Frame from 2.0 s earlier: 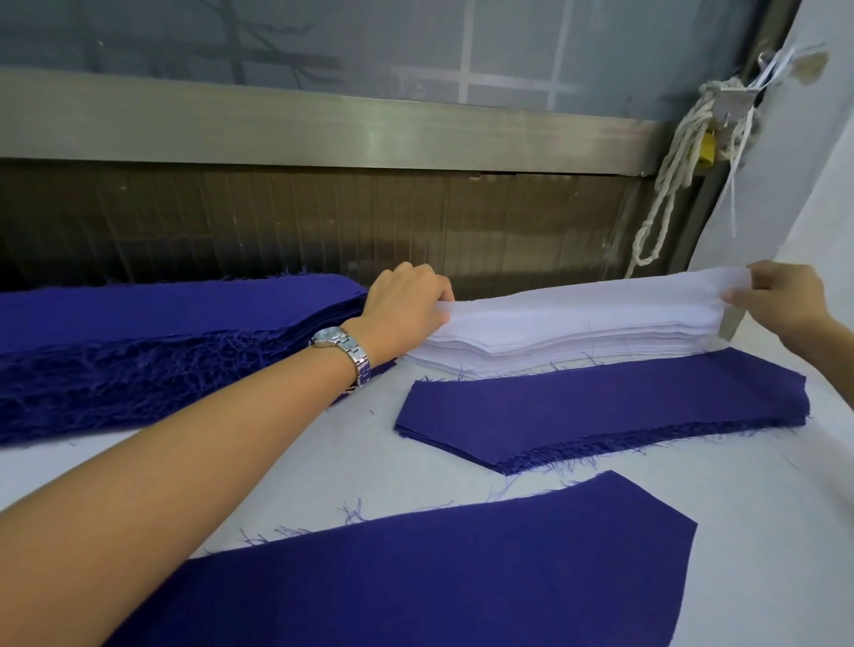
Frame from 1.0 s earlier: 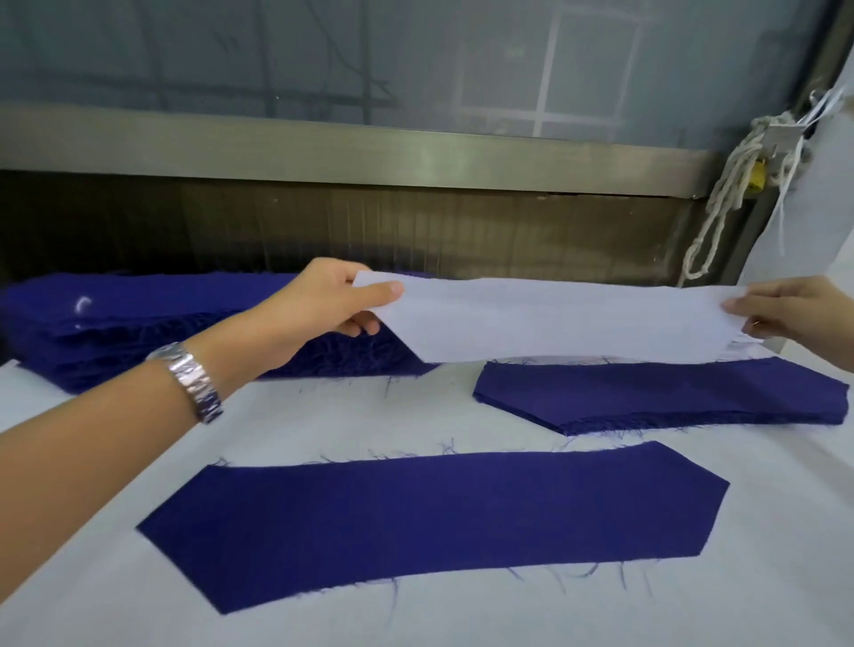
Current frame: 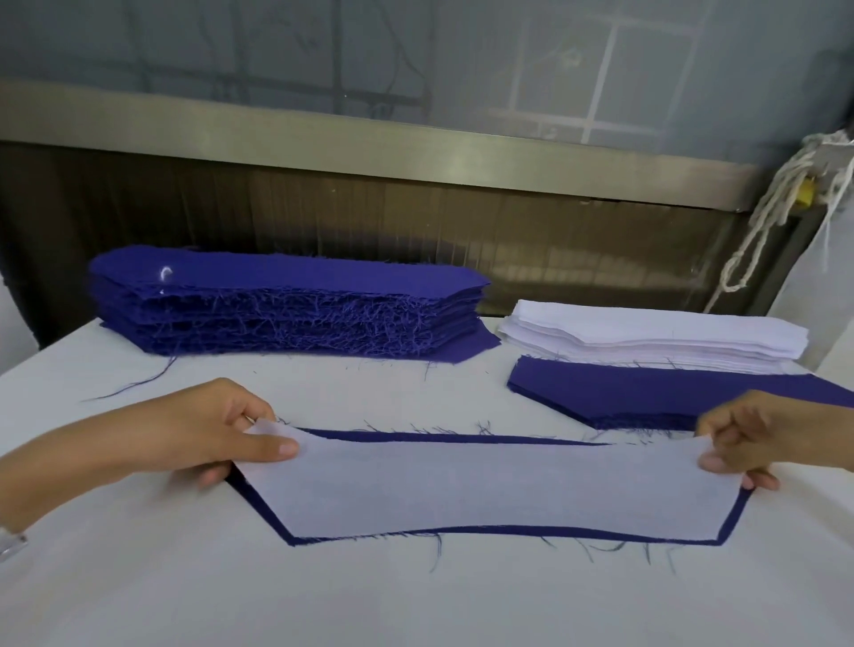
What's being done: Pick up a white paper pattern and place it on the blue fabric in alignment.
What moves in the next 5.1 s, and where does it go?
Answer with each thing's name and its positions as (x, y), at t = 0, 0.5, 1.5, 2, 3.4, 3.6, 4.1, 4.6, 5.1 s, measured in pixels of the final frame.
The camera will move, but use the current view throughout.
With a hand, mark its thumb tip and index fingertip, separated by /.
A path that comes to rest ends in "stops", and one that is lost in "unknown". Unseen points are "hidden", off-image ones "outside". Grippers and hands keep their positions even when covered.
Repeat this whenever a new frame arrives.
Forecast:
left hand: (309, 441)/(272, 464) (309, 450)/(259, 460) (306, 446)/(246, 454) (283, 452)/(227, 454) (544, 299)/(540, 300) (548, 292)/(547, 301) (549, 305)/(537, 309) (550, 304)/(541, 295) (551, 300)/(545, 297)
right hand: (694, 454)/(693, 459) (690, 459)/(691, 460) (690, 461)/(693, 460) (697, 462)/(699, 451) (777, 319)/(771, 328) (792, 315)/(786, 325) (777, 325)/(789, 339) (793, 328)/(813, 309) (799, 330)/(803, 326)

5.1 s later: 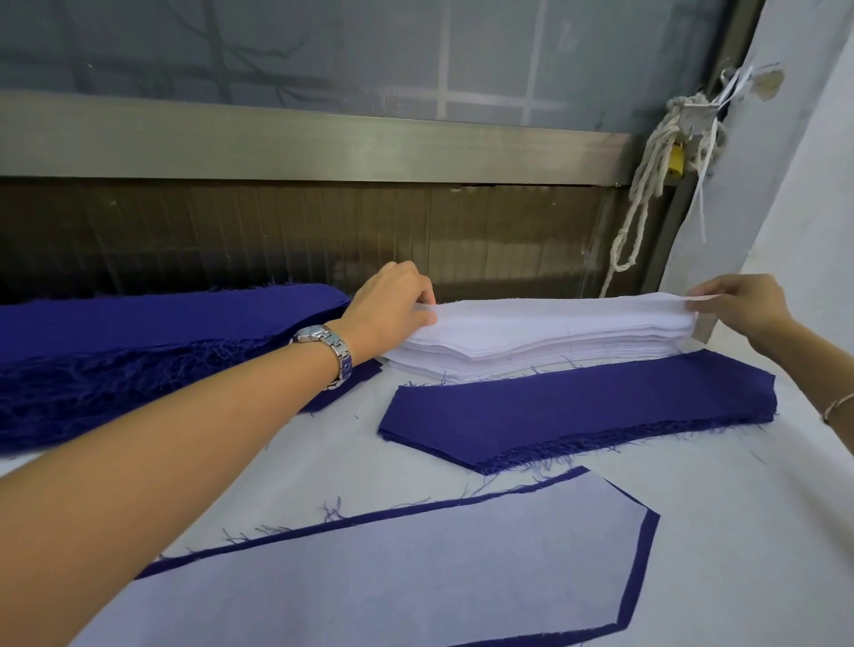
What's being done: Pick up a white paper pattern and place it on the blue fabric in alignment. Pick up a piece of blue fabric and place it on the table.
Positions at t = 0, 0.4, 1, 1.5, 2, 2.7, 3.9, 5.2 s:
white paper pattern: (554, 319) (557, 280) (442, 338) (333, 508) (336, 594) (340, 588) (327, 592) (359, 579)
left hand: (433, 308)/(428, 305) (414, 238)/(408, 241) (201, 310)/(208, 327) outside/(11, 530) outside outside outside outside
right hand: (689, 303)/(692, 298) (695, 278)/(697, 272) (655, 328)/(669, 341) (603, 460)/(620, 459) (619, 503)/(647, 503) (612, 509)/(633, 496) (607, 509)/(641, 487) (338, 280)/(338, 287)

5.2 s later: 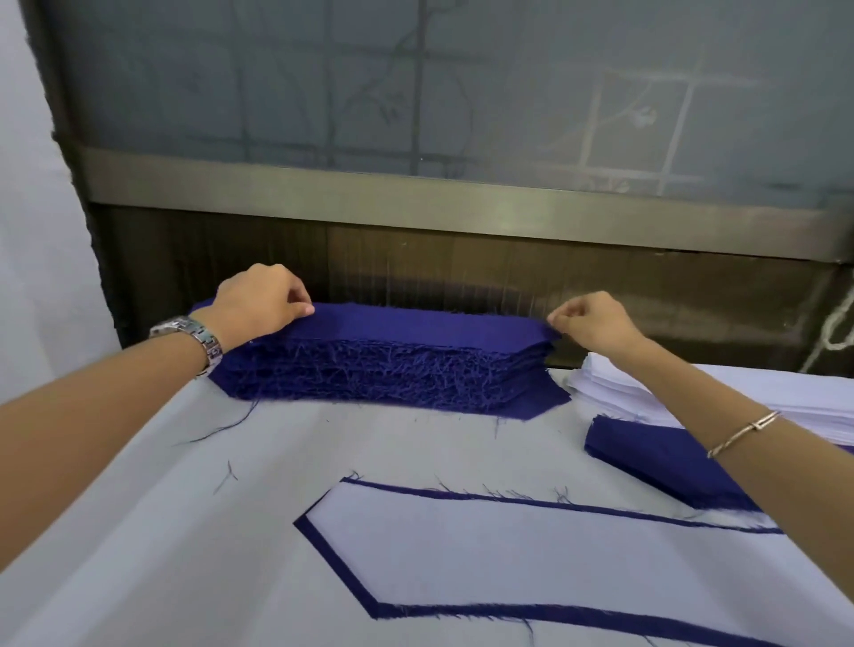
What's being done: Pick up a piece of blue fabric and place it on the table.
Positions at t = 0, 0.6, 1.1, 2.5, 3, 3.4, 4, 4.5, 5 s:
blue fabric piece with white thread: (384, 324) (376, 325) (380, 323) (386, 319) (390, 292) (470, 315) (585, 513) (590, 563) (592, 571)
left hand: (310, 304)/(309, 303) (312, 309)/(308, 307) (310, 314)/(312, 290) (292, 303)/(292, 281) (237, 257)/(228, 258) (291, 265)/(294, 257) (372, 452)/(349, 476) (365, 497)/(336, 533) (370, 507)/(327, 538)
right hand: (547, 318)/(545, 324) (532, 312)/(532, 306) (540, 299)/(536, 299) (555, 301)/(549, 297) (590, 269)/(586, 265) (686, 288)/(677, 279) (812, 499)/(811, 493) (769, 529)/(769, 520) (785, 541)/(778, 534)

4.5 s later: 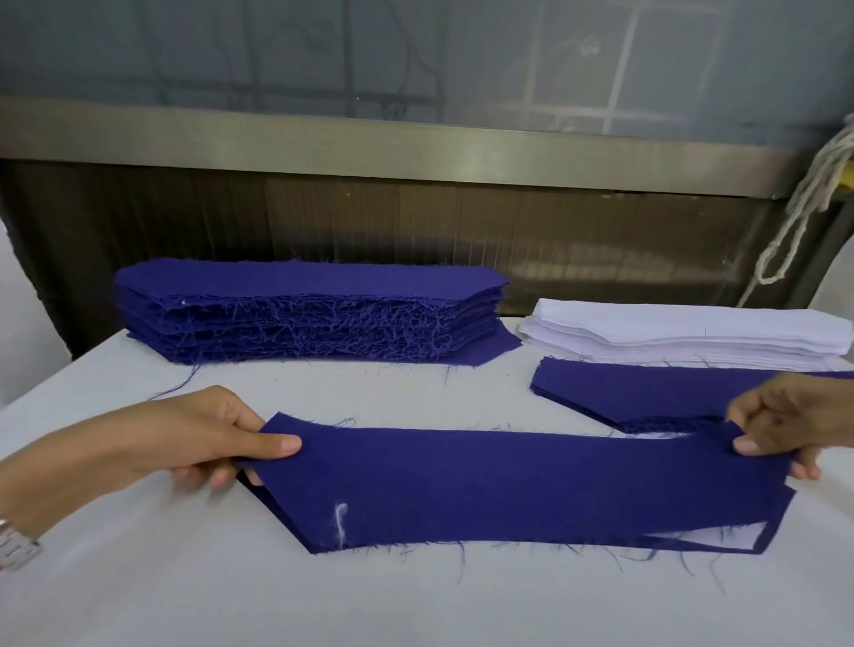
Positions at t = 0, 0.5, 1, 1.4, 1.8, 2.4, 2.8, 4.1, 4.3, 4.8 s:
blue fabric piece with white thread: (514, 486) (514, 492) (514, 493) (514, 495) (513, 494) (517, 497) (519, 500) (778, 362) (774, 372) (754, 383)
left hand: (305, 446)/(282, 484) (310, 454)/(272, 488) (293, 452)/(249, 474) (293, 458)/(248, 464) (304, 467)/(268, 469) (319, 469)/(316, 461) (292, 470)/(298, 488) (577, 358)/(568, 367) (579, 369)/(571, 377) (569, 378)/(548, 389)
right hand: (695, 448)/(696, 441) (706, 457)/(703, 452) (719, 467)/(735, 455) (741, 466)/(752, 461) (729, 450)/(731, 446) (706, 447)/(694, 427) (721, 457)/(701, 457) outside outside outside

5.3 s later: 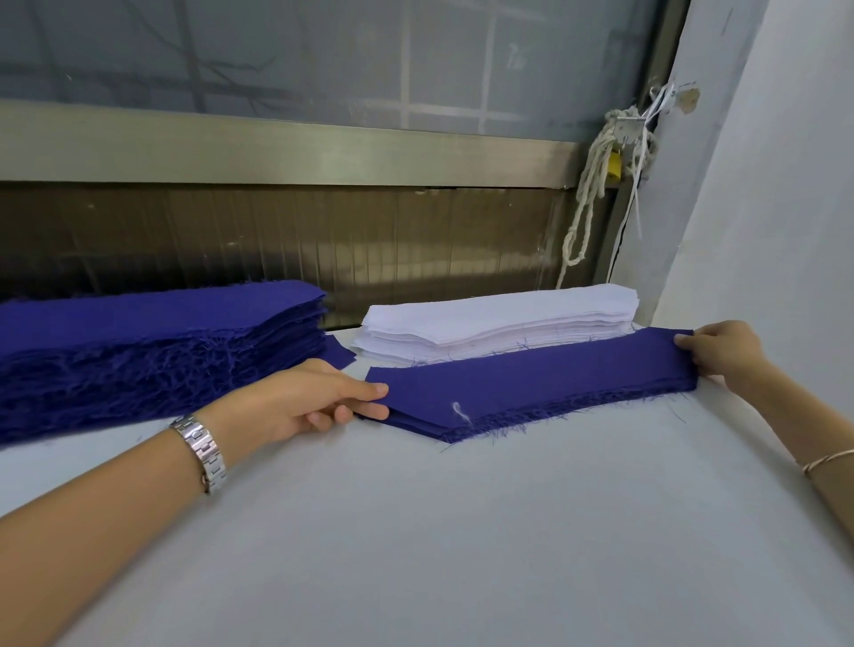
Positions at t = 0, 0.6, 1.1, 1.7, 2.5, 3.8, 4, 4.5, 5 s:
blue fabric piece: (140, 316) (140, 316) (140, 316) (140, 316) (141, 316) (142, 308) (126, 299) (214, 282) (324, 451)
left hand: (386, 394)/(376, 406) (390, 397)/(376, 409) (338, 346)/(319, 378) (41, 282)/(33, 285) (2, 315)/(11, 304) outside outside outside outside
right hand: (681, 347)/(703, 356) (686, 358)/(706, 368) (685, 336)/(690, 319) (368, 289)/(363, 298) (296, 280)/(303, 269) (303, 261)/(302, 257) (305, 251)/(304, 247) (410, 242)/(413, 237) (535, 403)/(544, 395)

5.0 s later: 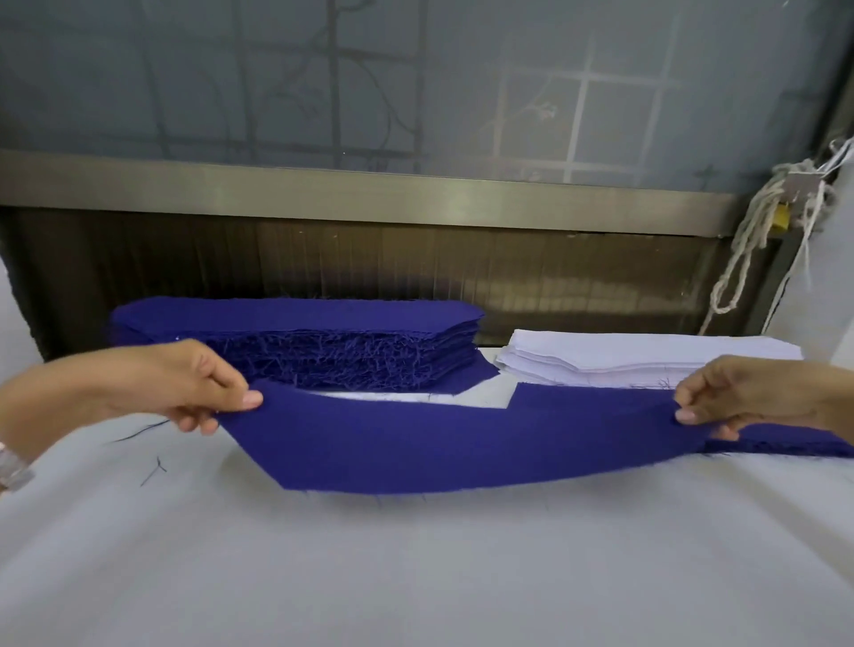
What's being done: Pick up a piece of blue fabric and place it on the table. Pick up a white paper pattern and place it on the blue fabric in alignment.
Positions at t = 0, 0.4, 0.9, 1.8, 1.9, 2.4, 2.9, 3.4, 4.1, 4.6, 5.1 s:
blue fabric piece: (460, 448) (489, 513) (508, 527) stops
white paper pattern: (651, 348) (651, 348) (651, 348) (651, 348) (651, 348) (651, 348) (651, 348) (657, 344) (663, 342) (669, 340) (671, 332)
left hand: (259, 402)/(245, 425) (292, 470)/(254, 495) (301, 481)/(274, 500) (402, 399)/(381, 414) (445, 377)/(435, 386) (557, 321)/(541, 332) (557, 331)/(536, 332) (551, 336)/(531, 345) (548, 337)/(538, 321) (546, 338)/(552, 328) (555, 315)/(545, 318)
right hand: (682, 433)/(689, 429) (695, 475)/(712, 468) (698, 482)/(716, 476) (690, 408)/(713, 424) (694, 376)/(703, 391) (782, 344)/(770, 353) (778, 347)/(779, 363) (789, 347)/(782, 360) (774, 346)/(789, 322) (778, 342)/(781, 338) (792, 336)/(797, 333)

